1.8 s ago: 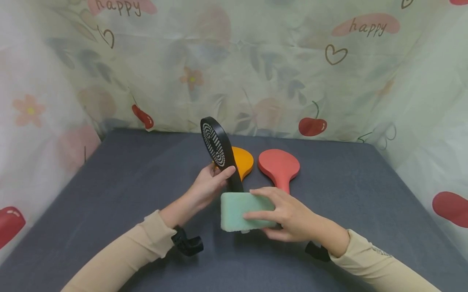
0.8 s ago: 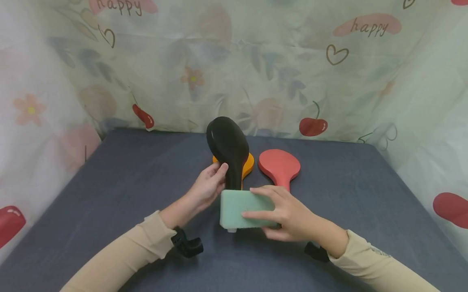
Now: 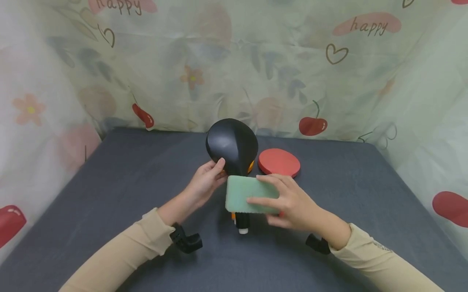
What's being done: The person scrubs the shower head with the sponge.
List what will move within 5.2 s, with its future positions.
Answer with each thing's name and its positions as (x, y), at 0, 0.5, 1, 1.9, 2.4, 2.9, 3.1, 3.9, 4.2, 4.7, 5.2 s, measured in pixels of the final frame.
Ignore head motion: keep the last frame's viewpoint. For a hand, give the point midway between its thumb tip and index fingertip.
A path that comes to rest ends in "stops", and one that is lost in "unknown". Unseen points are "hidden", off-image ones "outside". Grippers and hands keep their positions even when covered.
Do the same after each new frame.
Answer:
black shower head: (235, 157) (233, 155) (234, 151) (235, 152) (234, 152) (226, 145) (226, 144) (226, 143) (228, 144) (216, 135) (210, 135)
green sponge: (252, 195) (248, 209) (257, 175) (254, 184) (251, 186) (249, 198) (249, 191) (253, 189) (254, 180) (258, 190) (256, 187)
left hand: (229, 160) (227, 159) (228, 159) (226, 157) (222, 154) (216, 148) (216, 147) (215, 146) (216, 146) (206, 138) (201, 138)
right hand: (257, 204) (254, 215) (259, 188) (260, 196) (256, 198) (254, 208) (254, 202) (257, 193) (257, 182) (261, 187) (258, 197)

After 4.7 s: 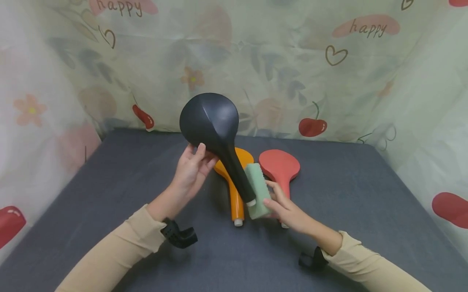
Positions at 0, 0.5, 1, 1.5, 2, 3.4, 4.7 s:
black shower head: (216, 135) (210, 135) (204, 136) (203, 139) (205, 142) (191, 167) (187, 172)
green sponge: (258, 191) (256, 187) (254, 190) (270, 178) (280, 163) (292, 157) (295, 156)
left hand: (206, 138) (201, 139) (196, 140) (194, 142) (194, 144) (184, 160) (193, 155)
right hand: (261, 188) (258, 198) (258, 200) (267, 183) (280, 168) (294, 159) (297, 159)

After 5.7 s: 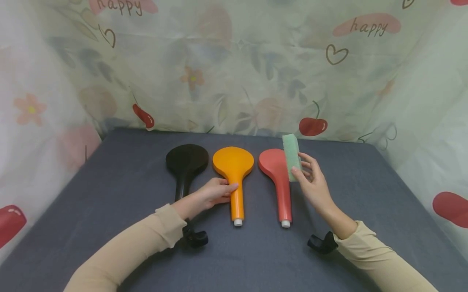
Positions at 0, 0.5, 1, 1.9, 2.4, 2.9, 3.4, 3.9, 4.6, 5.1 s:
orange shower head: (234, 171) (237, 162) (241, 148) (247, 138) (244, 154) (237, 147) (241, 161) (247, 155) stops
green sponge: (292, 157) (291, 156) (282, 152) (247, 168) (272, 140) (261, 157) (259, 149) (276, 131) (280, 123) (265, 129)
left hand: (234, 182) (235, 179) (239, 176) (243, 178) (242, 183) (242, 181) (244, 182) stops
right hand: (294, 160) (293, 159) (283, 159) (251, 180) (270, 155) (263, 169) (261, 162) (273, 144) (278, 136) (267, 144)

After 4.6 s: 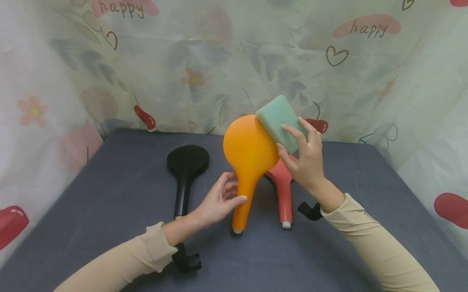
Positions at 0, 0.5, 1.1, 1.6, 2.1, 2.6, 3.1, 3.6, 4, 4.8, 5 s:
orange shower head: (249, 157) (248, 158) (250, 162) (250, 163) (254, 163) (249, 174) (248, 183) (248, 171) (252, 141) (236, 156) (242, 159)
green sponge: (280, 124) (266, 130) (258, 130) (256, 128) (269, 119) (247, 146) (243, 158) (256, 147) (249, 168) (263, 164) (275, 151)
right hand: (278, 137) (268, 145) (261, 144) (256, 144) (266, 135) (251, 160) (248, 171) (258, 164) (255, 181) (266, 177) (276, 166)

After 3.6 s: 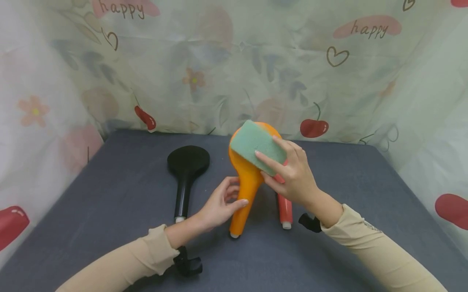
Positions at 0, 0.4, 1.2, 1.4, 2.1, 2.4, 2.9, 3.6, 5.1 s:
orange shower head: (249, 171) (253, 142) (236, 156) (242, 159) (245, 161) (238, 162) (248, 164) (252, 163) (251, 160)
green sponge: (257, 148) (250, 169) (263, 165) (276, 151) (277, 147) (263, 161) (281, 139) (285, 133) (289, 132)
right hand: (258, 164) (255, 181) (267, 178) (276, 167) (276, 165) (269, 174) (281, 156) (286, 146) (294, 139)

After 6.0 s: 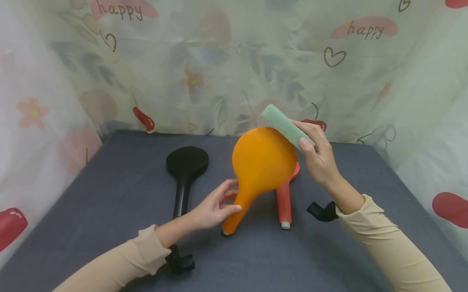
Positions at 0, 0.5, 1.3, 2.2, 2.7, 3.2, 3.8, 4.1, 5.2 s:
orange shower head: (260, 168) (253, 164) (254, 164) (253, 169) (254, 170) (247, 181) (266, 151) (246, 184) (240, 172)
green sponge: (287, 127) (292, 133) (289, 131) (272, 133) (271, 133) (251, 151) (241, 163) (249, 149) (253, 162)
left hand: (244, 193) (237, 188) (237, 189) (240, 190) (238, 190) (238, 191) (239, 192) (240, 192) (236, 183)
right hand: (294, 131) (298, 136) (296, 134) (272, 143) (269, 143) (254, 160) (244, 178) (248, 165) (256, 174)

